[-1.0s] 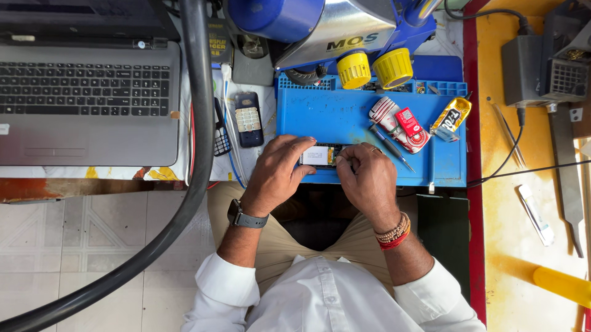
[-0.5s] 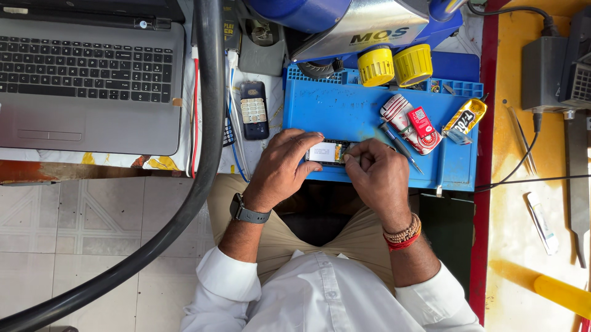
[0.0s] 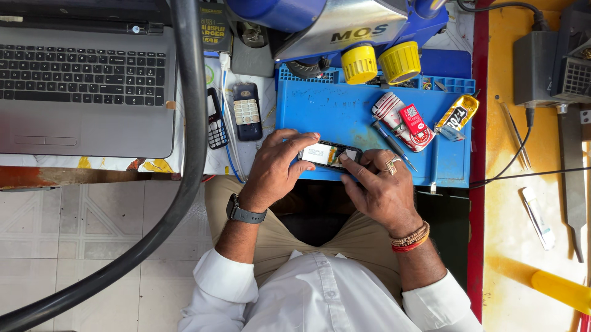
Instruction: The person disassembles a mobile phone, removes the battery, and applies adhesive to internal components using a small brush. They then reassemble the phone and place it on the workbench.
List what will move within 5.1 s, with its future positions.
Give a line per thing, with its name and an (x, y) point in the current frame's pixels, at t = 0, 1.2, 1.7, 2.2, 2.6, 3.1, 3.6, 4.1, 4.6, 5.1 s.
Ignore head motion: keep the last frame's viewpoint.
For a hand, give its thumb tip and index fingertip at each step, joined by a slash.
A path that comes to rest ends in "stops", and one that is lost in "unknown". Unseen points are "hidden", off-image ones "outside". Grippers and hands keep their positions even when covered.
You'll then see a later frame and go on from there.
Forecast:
opened keypad phone with small display: (331, 155) (329, 154) (331, 156) (332, 156) (332, 156) (331, 154) (333, 150) (336, 153) (342, 161) (317, 168)
left hand: (315, 165)/(315, 137) (315, 164)/(315, 135) (312, 162)/(313, 135) (311, 161)/(320, 134) (330, 171)/(331, 134) (324, 170)/(324, 130) (328, 170)/(320, 139) (339, 171)/(322, 144) (349, 194)/(328, 163) (292, 148)/(326, 148)
right hand: (347, 177)/(343, 158) (341, 171)/(343, 156) (339, 175)/(344, 158) (338, 175)/(343, 159) (340, 174)/(345, 159) (347, 169)/(359, 159) (354, 150)/(361, 149) (363, 151)/(369, 144) (353, 170)/(344, 175) (335, 178)/(342, 174)

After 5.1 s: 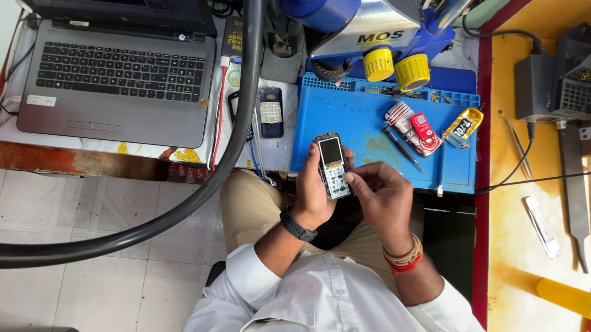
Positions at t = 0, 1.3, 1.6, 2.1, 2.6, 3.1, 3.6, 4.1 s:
opened keypad phone with small display: (332, 166) (343, 147) (342, 148) (343, 149) (343, 145) stops
left hand: (310, 146)/(341, 148) (328, 126)/(360, 136) (325, 124)/(359, 136) (325, 125)/(360, 134) (326, 126)/(355, 133) (325, 126)/(353, 134) (321, 127)/(350, 134) (318, 126)/(350, 133)
right hand: (349, 176)/(355, 173) (358, 159)/(358, 165) (355, 153)/(358, 158) (360, 155)/(359, 159) (359, 153)/(360, 156) (354, 159)/(349, 157) (348, 158)/(347, 160) (360, 156)/(360, 156)

